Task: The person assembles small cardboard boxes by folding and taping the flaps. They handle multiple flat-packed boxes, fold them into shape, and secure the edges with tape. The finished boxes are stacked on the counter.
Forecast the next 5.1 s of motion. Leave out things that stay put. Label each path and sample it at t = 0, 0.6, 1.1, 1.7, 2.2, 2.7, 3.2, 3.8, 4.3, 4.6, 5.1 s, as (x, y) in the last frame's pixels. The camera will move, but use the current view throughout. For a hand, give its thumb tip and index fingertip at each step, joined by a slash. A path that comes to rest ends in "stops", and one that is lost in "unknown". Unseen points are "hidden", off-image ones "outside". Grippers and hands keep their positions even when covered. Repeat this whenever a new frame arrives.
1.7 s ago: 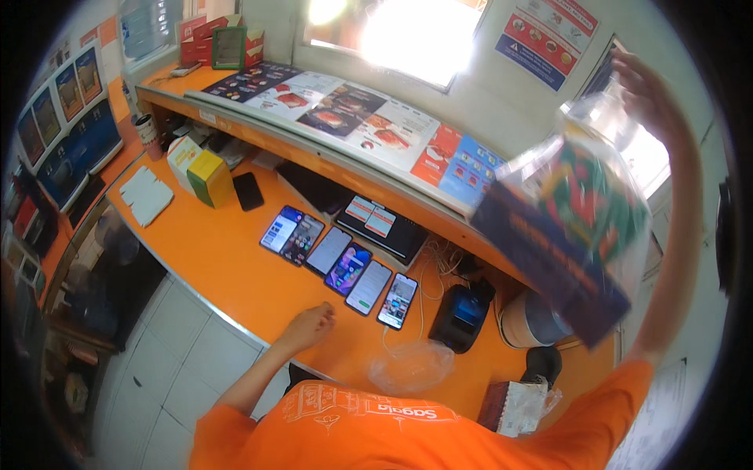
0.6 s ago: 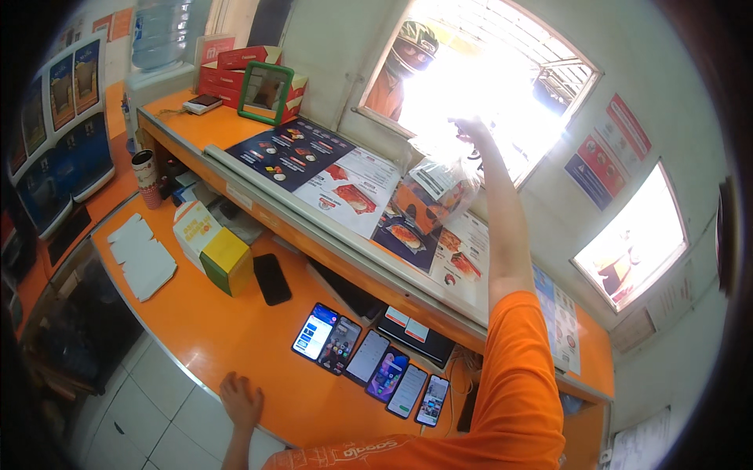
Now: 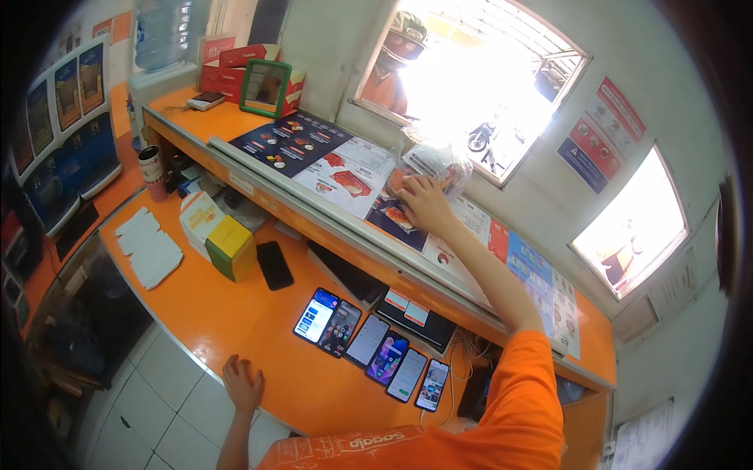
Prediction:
stack of flat white box blanks: (148, 247) (148, 247) (151, 246) (156, 261) (157, 258) (140, 243) stops
printed cardboard food box: hidden hidden (154, 246) (158, 263) (159, 260) (136, 226) (133, 231) (133, 260) (120, 297) (110, 301) (112, 266)
left hand: (260, 373)/(247, 362) (265, 377)/(254, 363) (150, 402)/(150, 398) (164, 298)/(166, 280) (156, 295)/(164, 277) (143, 210)/(151, 199) (134, 219)/(141, 213) (134, 223)/(142, 211) (125, 252)/(127, 248) (107, 269)/(116, 263) (146, 225)/(167, 214)
right hand: (404, 203)/(399, 192) (310, 216)/(306, 207) (170, 260)/(188, 257) (197, 266)/(208, 259) (191, 272)/(200, 264) (163, 225)/(169, 225) (133, 234)/(132, 234) (119, 228)/(120, 226) (107, 256)/(110, 257) (99, 262)/(103, 261) (103, 271)/(102, 272)

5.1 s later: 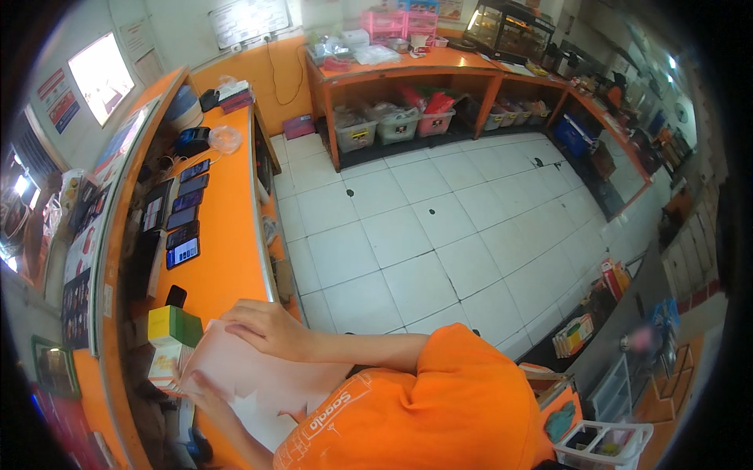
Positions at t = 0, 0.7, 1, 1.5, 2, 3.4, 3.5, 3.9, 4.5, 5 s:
printed cardboard food box: (253, 370) (200, 375) (201, 369) (194, 373) (219, 341) (243, 303) (242, 303) (240, 304) (241, 314) (241, 371)
left hand: (190, 373)/(170, 365) (208, 371)/(186, 365) (214, 371)/(194, 359) (206, 381)/(191, 368) (201, 379)/(188, 372) (229, 350)/(220, 342) (229, 349)/(220, 340) (228, 347)/(219, 337) (231, 349)/(219, 338) (215, 365)/(203, 350)
right hand: (232, 332)/(223, 319) (221, 370)/(215, 364) (221, 365)/(218, 361) (227, 384)/(214, 371) (248, 350)/(231, 342) (241, 340)/(233, 333) (239, 340)/(231, 332) (234, 344)/(228, 333) (242, 345)/(234, 338) (245, 343)/(234, 326)

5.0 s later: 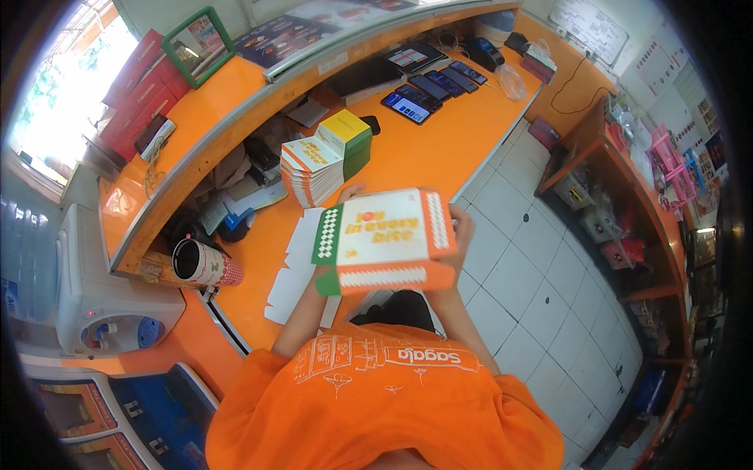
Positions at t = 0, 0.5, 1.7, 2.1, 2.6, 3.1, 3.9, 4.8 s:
printed cardboard food box: (382, 239) (391, 219) (338, 233) (358, 213) (378, 226) (347, 216) (353, 205) (387, 211)
left hand: (368, 209)/(368, 186) (366, 212)/(385, 221) (376, 229)/(367, 213) (380, 233)/(378, 222) (356, 223)/(345, 198) (380, 229)/(372, 205) (370, 233)/(368, 205) (378, 241)/(389, 225)
right hand: (420, 230)/(430, 210) (407, 239)/(393, 225) (394, 234)/(397, 221) (380, 252)/(389, 220) (400, 237)/(395, 226) (393, 232)/(394, 225) (381, 236)/(383, 224) (410, 223)/(407, 215)

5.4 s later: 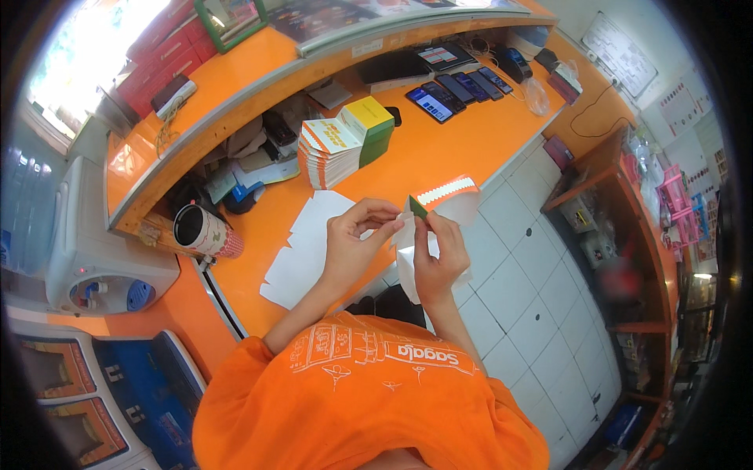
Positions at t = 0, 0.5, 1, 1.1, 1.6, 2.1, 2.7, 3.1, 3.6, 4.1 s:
printed cardboard food box: (435, 226) (431, 229) (399, 246) (395, 260) (389, 256) (392, 240) (385, 241) (397, 231) (403, 208) (358, 201)
left hand: (398, 226)/(394, 206) (406, 222)/(407, 205) (392, 211)/(396, 195) (386, 212)/(394, 206) (386, 202)/(383, 201) (377, 209)/(363, 176) (367, 220)/(363, 194) (393, 268)/(379, 181) (397, 239)/(371, 176) (320, 180)/(315, 149)
right hand: (419, 223)/(427, 214) (414, 223)/(421, 210) (389, 226)/(372, 224) (386, 232)/(370, 230) (416, 206)/(405, 220) (433, 209)/(440, 197) (416, 229)/(418, 222) (423, 210)/(418, 210) (398, 229)/(444, 188) (393, 258)/(397, 217)

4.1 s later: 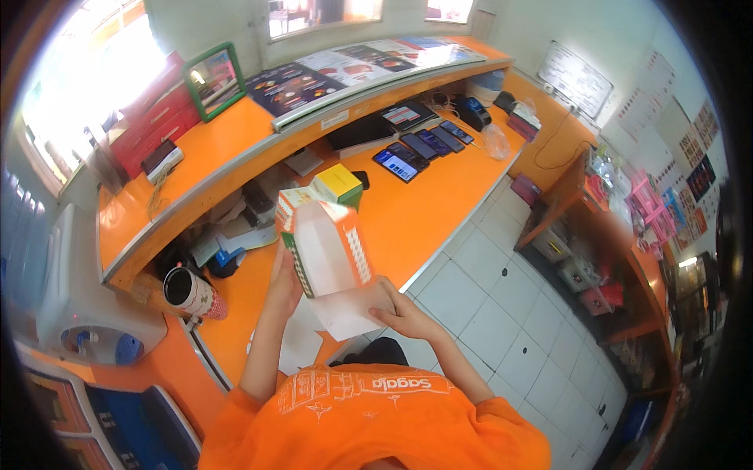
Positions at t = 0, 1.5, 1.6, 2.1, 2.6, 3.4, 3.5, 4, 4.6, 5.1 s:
printed cardboard food box: (333, 264) (315, 212) (312, 205) (320, 188) stops
stack of folded printed boxes: (324, 194) (318, 216) (314, 210) (322, 203) stops
printed cardboard food box: hidden (298, 312) (298, 312) (298, 312) (302, 308) (311, 304) (309, 311) (303, 262) (411, 284) (406, 284)
left hand: (297, 248)/(292, 218) (298, 245)/(302, 222) (292, 234)/(296, 214) (316, 339)/(306, 321) (328, 364)/(326, 336) (299, 344)/(290, 320) (292, 328)/(276, 302) (292, 292)/(309, 277) (333, 287)/(324, 272) (335, 283)/(324, 273)
right hand: (369, 314)/(370, 277) (318, 196)/(332, 169) (329, 193)/(345, 172) (308, 289)/(310, 258) (319, 285)/(325, 261) (310, 285)/(308, 273) (310, 284)/(305, 276) (323, 281)/(322, 273) (354, 292)/(354, 283) (351, 296)/(353, 283)

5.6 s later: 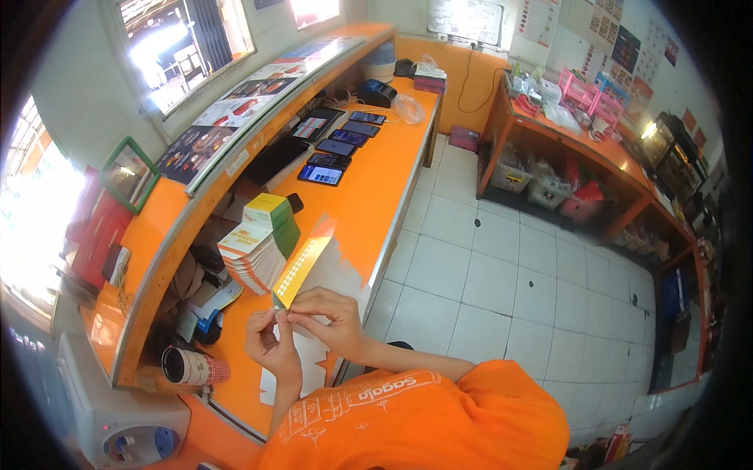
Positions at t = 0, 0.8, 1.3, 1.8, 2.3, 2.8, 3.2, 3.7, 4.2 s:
printed cardboard food box: (318, 273) (305, 332) (275, 292) (277, 291) (272, 293) (287, 283) (290, 272) (338, 247) (375, 277)
left hand: (283, 314)/(273, 311) (246, 306)/(243, 291) (279, 307)/(270, 290) (300, 309)/(299, 302) (298, 310)/(295, 301) (279, 306)/(277, 295) (260, 301)/(258, 290) (323, 317)/(315, 296) (302, 305)/(297, 291)
right hand: (296, 317)/(292, 307) (324, 279)/(322, 265) (306, 315)/(296, 305) (308, 303)/(305, 295) (308, 310)/(304, 298) (303, 320)/(288, 305) (332, 283)/(314, 276) (323, 298)/(323, 286) (334, 298)/(334, 283)

